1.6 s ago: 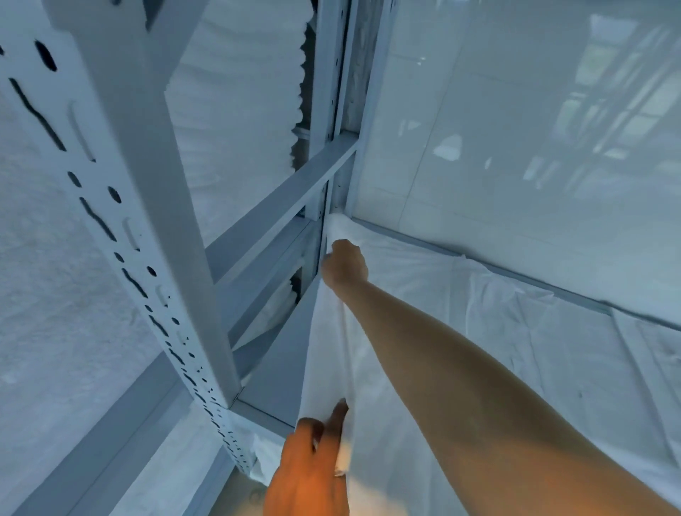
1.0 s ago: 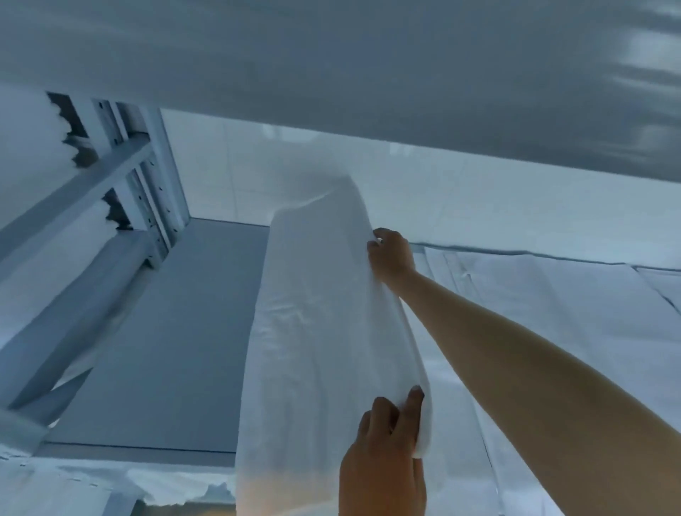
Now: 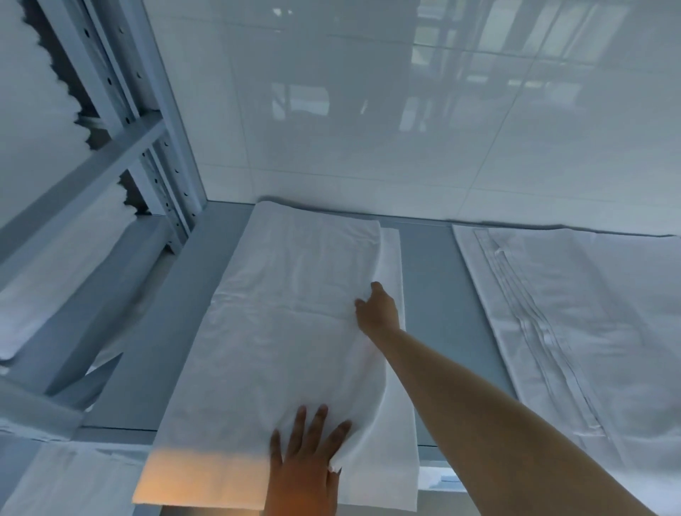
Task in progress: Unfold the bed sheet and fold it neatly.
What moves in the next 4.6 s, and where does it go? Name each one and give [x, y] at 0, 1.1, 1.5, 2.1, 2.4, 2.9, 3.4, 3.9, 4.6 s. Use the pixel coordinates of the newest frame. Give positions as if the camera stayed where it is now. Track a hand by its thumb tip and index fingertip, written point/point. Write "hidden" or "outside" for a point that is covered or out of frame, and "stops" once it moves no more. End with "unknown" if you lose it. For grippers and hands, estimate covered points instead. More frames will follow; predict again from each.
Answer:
white bed sheet: [300, 346] [327, 346] [333, 362] [361, 403] [369, 410] [371, 417] [376, 416] [424, 210] [376, 377]
left hand: outside/[353, 443] [359, 439]/[366, 429] [311, 379]/[315, 348] [331, 422]/[327, 383] [338, 424]/[331, 372] [320, 490]/[330, 403] [296, 481]/[327, 432] [292, 218]/[325, 180] [348, 392]/[336, 358]
right hand: [361, 302]/[372, 286] [360, 328]/[359, 304] [364, 346]/[365, 317] [402, 429]/[400, 389] [391, 407]/[391, 364] [404, 486]/[396, 399] [448, 487]/[412, 446] [514, 233]/[487, 193] [393, 378]/[392, 349]

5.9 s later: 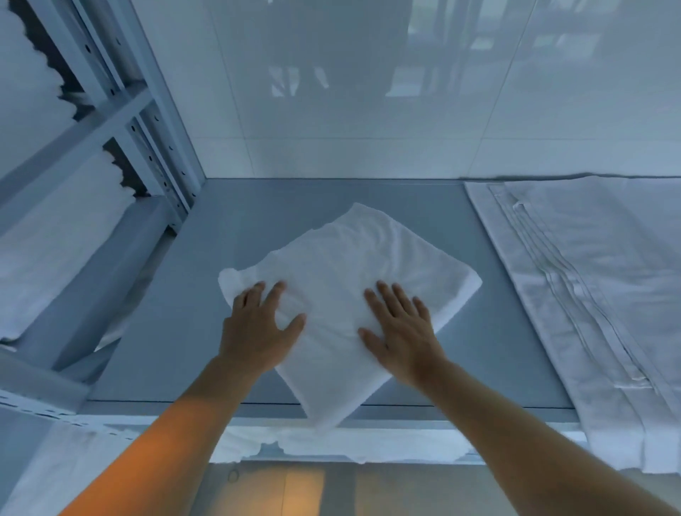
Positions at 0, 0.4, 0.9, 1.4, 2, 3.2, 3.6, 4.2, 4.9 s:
white bed sheet: [340, 303] [325, 297] [278, 283] [263, 277] [240, 274] stops
white bed sheet: [606, 303] [606, 303] [606, 303] [606, 303] [606, 303] [506, 317] [478, 313] [451, 313] [439, 320]
left hand: [301, 316]/[282, 284] [287, 337]/[286, 304] [229, 327]/[230, 297] [267, 317]/[266, 291] [626, 324]/[612, 291] [498, 339]/[493, 306] [613, 320]/[598, 290] outside outside
right hand: [363, 329]/[370, 291] [351, 324]/[369, 289] [297, 307]/[315, 274] [343, 298]/[347, 272] [665, 319]/[661, 292] [526, 344]/[530, 310] [632, 317]/[621, 286] outside outside

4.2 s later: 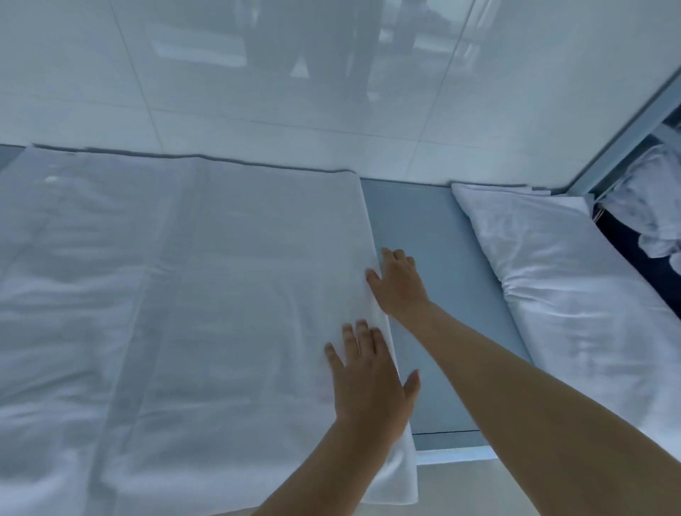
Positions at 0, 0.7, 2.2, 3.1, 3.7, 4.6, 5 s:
white bed sheet: [181, 314] [175, 320] [165, 308] [196, 351] [199, 348] [192, 357] [186, 361]
left hand: [410, 363]/[371, 322] [363, 389]/[360, 363] outside outside/[8, 297] outside/[2, 326] outside/[8, 404] outside
right hand: [372, 270]/[385, 258] [358, 221]/[364, 212] outside [32, 342]/[66, 300] [135, 357]/[140, 314] [132, 494]/[142, 384] outside/[143, 456]

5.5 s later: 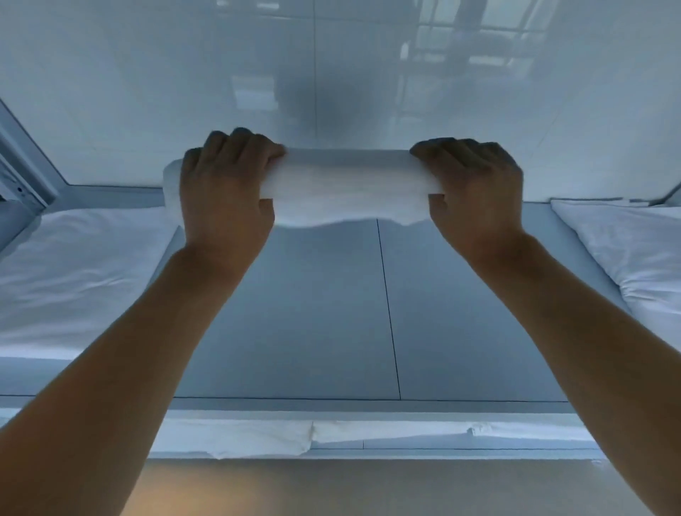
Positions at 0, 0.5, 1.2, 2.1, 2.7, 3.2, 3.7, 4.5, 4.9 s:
white bed sheet: [346, 186] [333, 329] [340, 317] [319, 350] [255, 338] [41, 274] [39, 284] [49, 279] [49, 279]
left hand: [253, 186]/[272, 156] [309, 393]/[307, 369] [314, 311]/[321, 290] [284, 348]/[261, 322] [207, 317]/[194, 287] outside outside/[3, 261] [59, 278]/[71, 259] [195, 286]/[203, 263]
right hand: [447, 182]/[423, 151] [386, 372]/[387, 358] [368, 335]/[390, 305] [361, 329]/[400, 313] [314, 316]/[332, 299] [116, 247]/[146, 229] [103, 278]/[138, 262] [132, 281]/[161, 260] [276, 301]/[301, 281]

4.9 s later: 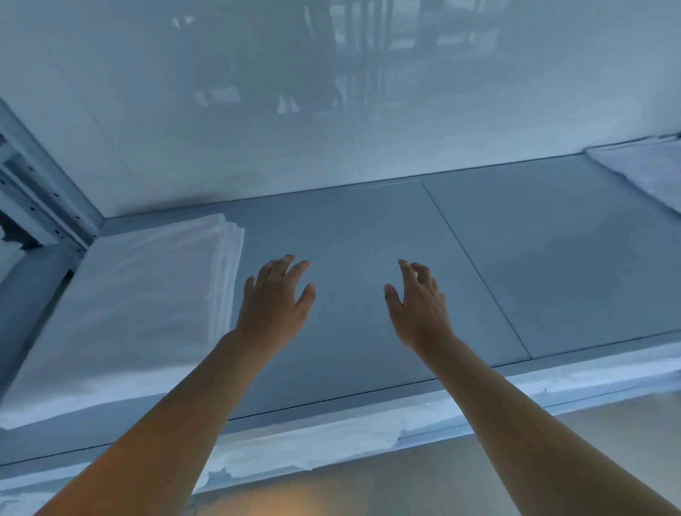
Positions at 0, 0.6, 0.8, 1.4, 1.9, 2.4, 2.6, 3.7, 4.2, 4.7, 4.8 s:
white bed sheet: [649, 168] [649, 168] [649, 168] [649, 168] [649, 168] outside outside [593, 277] [579, 281] [555, 290] [558, 295]
left hand: [309, 284]/[305, 262] [557, 274]/[537, 252] [596, 271]/[574, 248] [672, 258]/[657, 236] outside outside outside [549, 319]/[537, 289] [501, 261]/[476, 241] [499, 264]/[476, 243] [501, 268]/[478, 246]
right hand: [389, 285]/[404, 261] [643, 283]/[648, 261] [677, 279]/[677, 258] outside outside outside outside [554, 296]/[543, 283] [524, 308]/[517, 276] [562, 246]/[551, 226] [567, 249]/[553, 230]

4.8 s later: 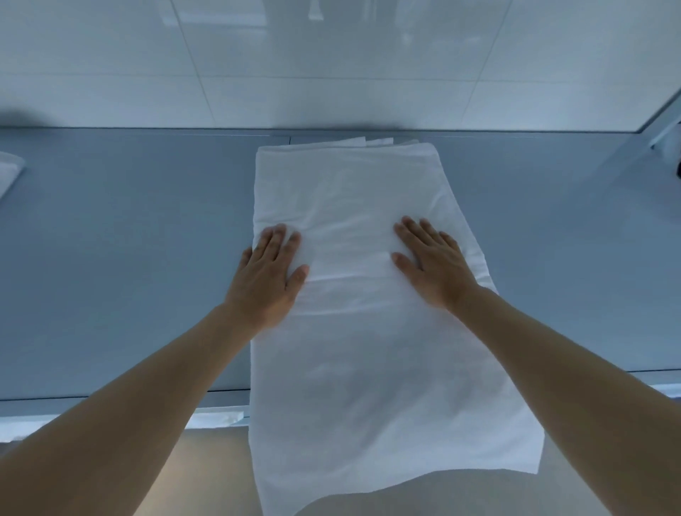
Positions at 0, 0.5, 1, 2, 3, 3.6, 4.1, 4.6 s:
white bed sheet: [370, 309] [360, 321] [350, 324] [370, 222] [341, 308] [335, 288] [297, 323] [299, 323]
left hand: [302, 265]/[292, 232] [287, 341]/[279, 297] [279, 435]/[275, 349] [217, 155]/[266, 99] [319, 360]/[308, 321] [277, 308]/[276, 283] [227, 299]/[233, 269] [253, 340]/[233, 303]
right hand: [396, 253]/[400, 225] [400, 332]/[405, 291] [406, 414]/[401, 338] [492, 171]/[469, 121] [352, 301]/[349, 257] [333, 291]/[363, 257] [334, 289]/[366, 257] [342, 307]/[365, 265]

